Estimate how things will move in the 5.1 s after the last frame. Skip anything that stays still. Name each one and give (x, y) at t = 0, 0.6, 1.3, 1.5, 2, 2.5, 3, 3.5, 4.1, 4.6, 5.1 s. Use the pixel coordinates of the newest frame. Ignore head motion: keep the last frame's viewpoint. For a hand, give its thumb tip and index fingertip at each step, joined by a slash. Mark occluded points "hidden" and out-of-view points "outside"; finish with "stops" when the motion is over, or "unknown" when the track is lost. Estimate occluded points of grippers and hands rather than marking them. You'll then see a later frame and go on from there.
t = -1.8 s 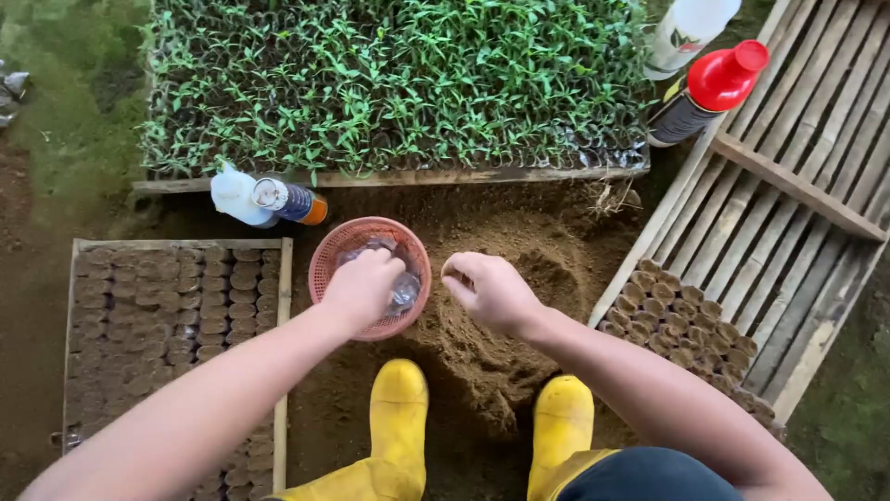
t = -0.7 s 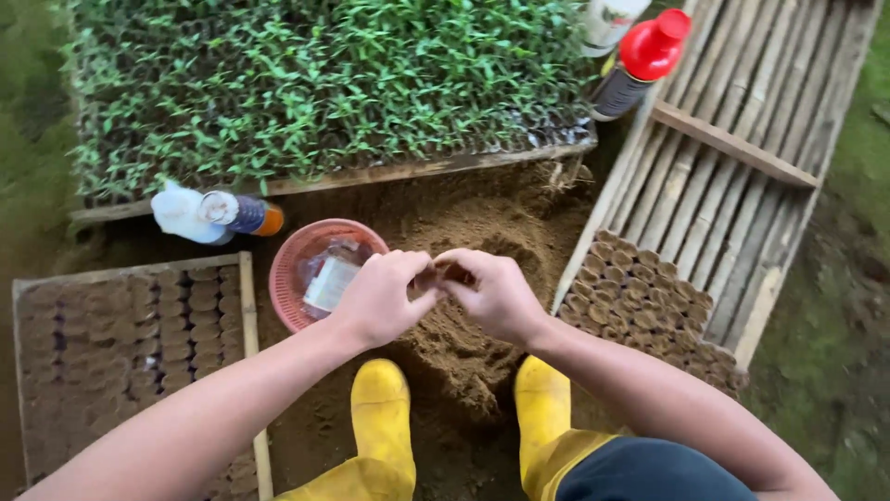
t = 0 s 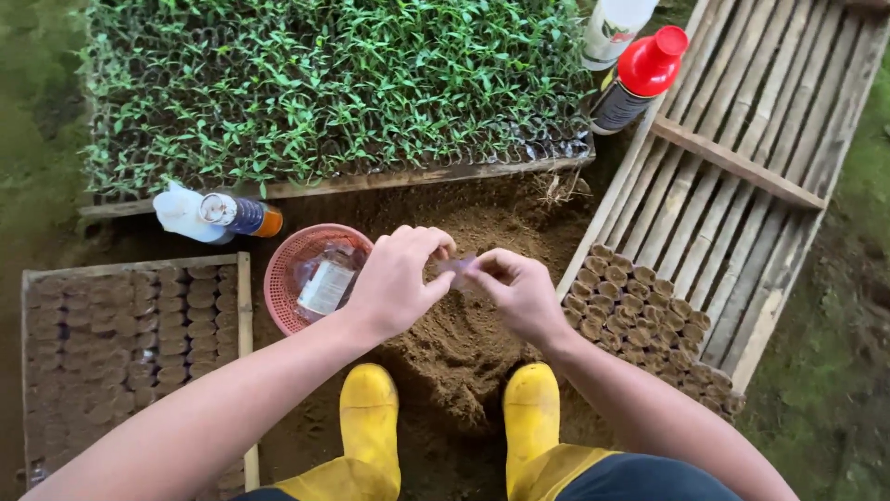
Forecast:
small clear purple plastic seedling bag: (458, 267) (469, 258) (463, 248) (456, 242) (445, 264) (442, 269) (449, 273) (457, 276) (454, 279) hidden hidden
left hand: (451, 278)/(449, 260) (457, 265)/(464, 245) (455, 255)/(456, 244) (451, 249)/(452, 246) (443, 276)/(437, 276) (433, 285)/(440, 281) (438, 298)/(445, 291) (437, 298)/(448, 287) (437, 297)/(446, 288) (431, 306)/(448, 300) (439, 296)/(460, 286)
right hand: (467, 278)/(465, 275) (467, 275)/(474, 272) (459, 266)/(462, 260) (452, 261)/(454, 254) (446, 314)/(442, 281) (467, 324)/(458, 316) (476, 292)/(443, 265) (477, 287)/(455, 268) (483, 326)/(467, 324) (476, 291)/(448, 271) (494, 341)/(480, 335)

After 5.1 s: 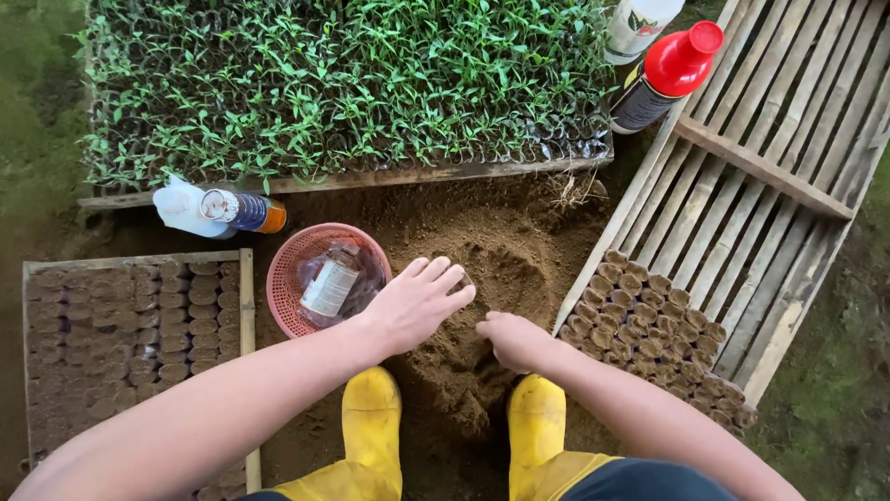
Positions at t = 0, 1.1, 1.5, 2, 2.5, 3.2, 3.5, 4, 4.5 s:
left hand: (444, 301)/(466, 291) (468, 306)/(490, 292) (478, 322)/(488, 274) (486, 302)/(482, 295) (485, 316)/(483, 294) (481, 312)/(486, 298) (483, 310)/(487, 304) (484, 317)/(491, 305) (490, 322)/(490, 306)
right hand: (498, 345)/(484, 337) (490, 287)/(466, 277) (472, 304)/(456, 289) (475, 297)/(475, 279) (478, 298)/(477, 285) (478, 303)/(486, 294) (479, 303)/(486, 294) (468, 307)/(485, 292) (471, 310)/(487, 291)

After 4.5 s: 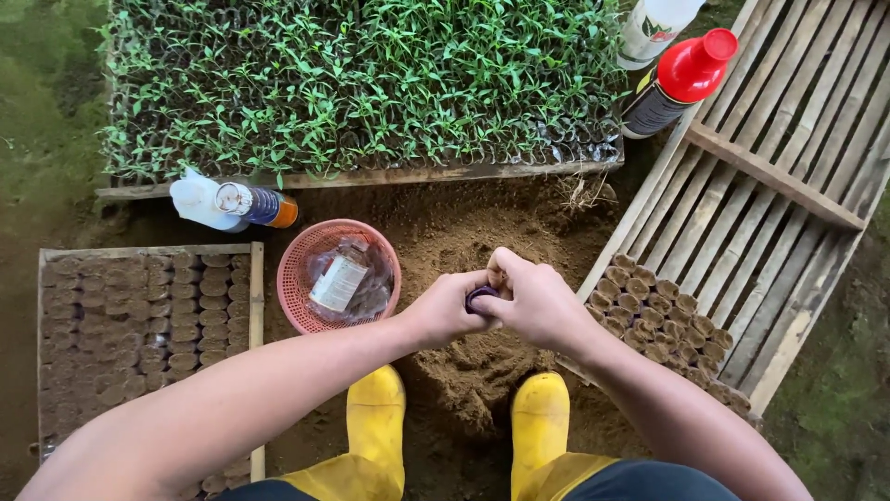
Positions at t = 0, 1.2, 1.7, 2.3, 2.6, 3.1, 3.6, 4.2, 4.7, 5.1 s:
small clear purple plastic seedling bag: (480, 296) (457, 288) (464, 284) (467, 291) (467, 297) (467, 298) (468, 313) (473, 336) (468, 347) (455, 340)
left hand: (497, 322)/(498, 306) (475, 299)/(485, 288) (482, 305)/(490, 283) (482, 319)/(491, 291) (495, 327)/(492, 304) (492, 330)/(486, 309) (496, 342)/(498, 313) (499, 369)/(500, 342) (494, 370)/(491, 347) (484, 365)/(480, 345)
right hand: (480, 309)/(496, 291) (504, 278)/(490, 278) (499, 361)/(491, 349) (498, 303)/(483, 306) (491, 300)/(470, 298) (507, 296)/(476, 296) (526, 306)/(477, 305) (521, 333)/(478, 332) (498, 361)/(491, 353) (476, 357)/(470, 353)

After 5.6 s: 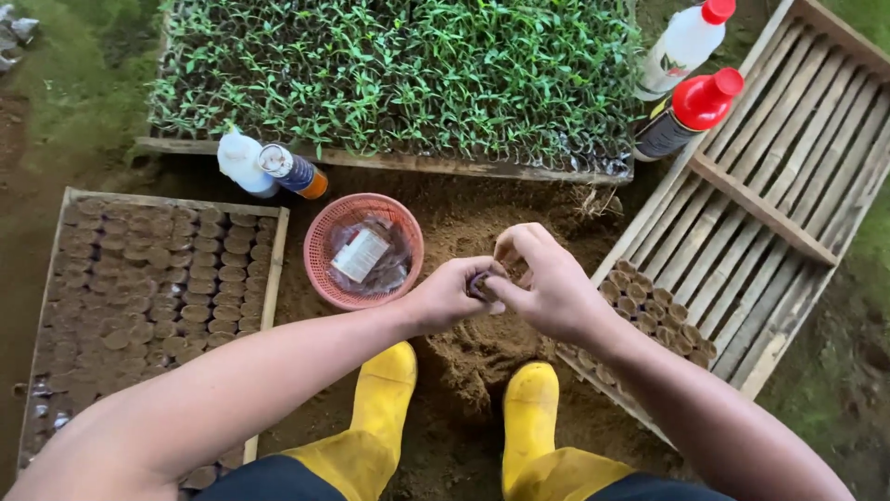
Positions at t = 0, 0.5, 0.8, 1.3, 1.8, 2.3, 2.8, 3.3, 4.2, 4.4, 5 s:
left hand: (497, 311)/(504, 289) (500, 306)/(500, 273) (505, 303)/(503, 280) (497, 300)/(502, 279) (497, 299)/(502, 277) (495, 299)/(502, 276) (493, 292)/(498, 271) (497, 295)/(503, 260) (483, 311)/(499, 274) (479, 310)/(497, 273) (474, 300)/(493, 278)
right hand: (492, 282)/(500, 259) (490, 282)/(490, 264) (488, 281)/(494, 266) (487, 280)/(488, 257) (485, 283)/(486, 256) (486, 282)/(481, 261) (484, 283)/(485, 258) (474, 276)/(482, 244) (506, 353)/(495, 335) (506, 332)/(498, 337) (493, 282)/(476, 286)

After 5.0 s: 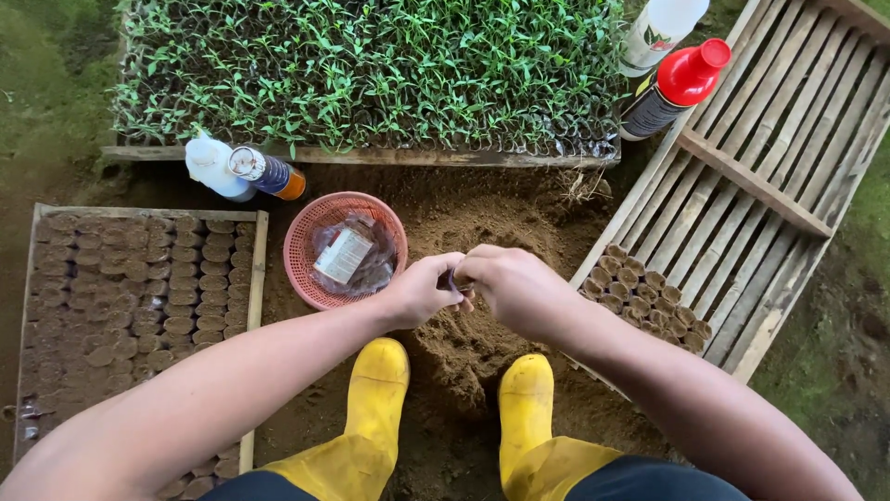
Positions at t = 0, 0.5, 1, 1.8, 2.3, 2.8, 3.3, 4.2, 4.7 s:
left hand: (462, 299)/(480, 275) (472, 305)/(490, 279) (471, 302)/(489, 283) (482, 296)/(496, 271) (483, 296)/(495, 267) (479, 295)/(481, 266) (474, 301)/(482, 271) (476, 300)/(481, 271) (478, 290)/(487, 265)
right hand: (477, 282)/(460, 286) (469, 288)/(482, 269) (482, 283)/(484, 271) (466, 283)/(488, 263) (467, 284)/(483, 263) (487, 287)/(480, 289) (494, 340)/(491, 338) (469, 267)/(472, 247) (463, 266)/(465, 242)

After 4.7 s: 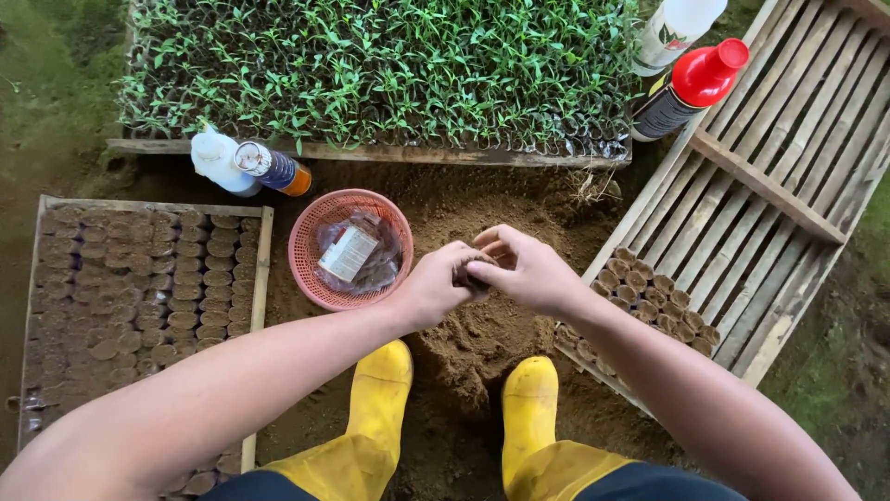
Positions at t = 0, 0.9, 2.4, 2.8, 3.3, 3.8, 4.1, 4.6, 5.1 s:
left hand: (485, 291)/(494, 266) (493, 288)/(498, 262) (468, 287)/(478, 250) (478, 286)/(487, 257) (476, 291)/(491, 259) (480, 289)/(494, 261) (481, 292)/(497, 260) (486, 286)/(495, 250) (483, 280)/(487, 254)
right hand: (471, 267)/(473, 243) (467, 273)/(474, 234) (484, 267)/(465, 260) (472, 255)/(471, 235) (464, 264)/(466, 233) (471, 262)/(474, 232) (470, 277)/(471, 239) (477, 276)/(478, 231) (479, 267)/(479, 233)

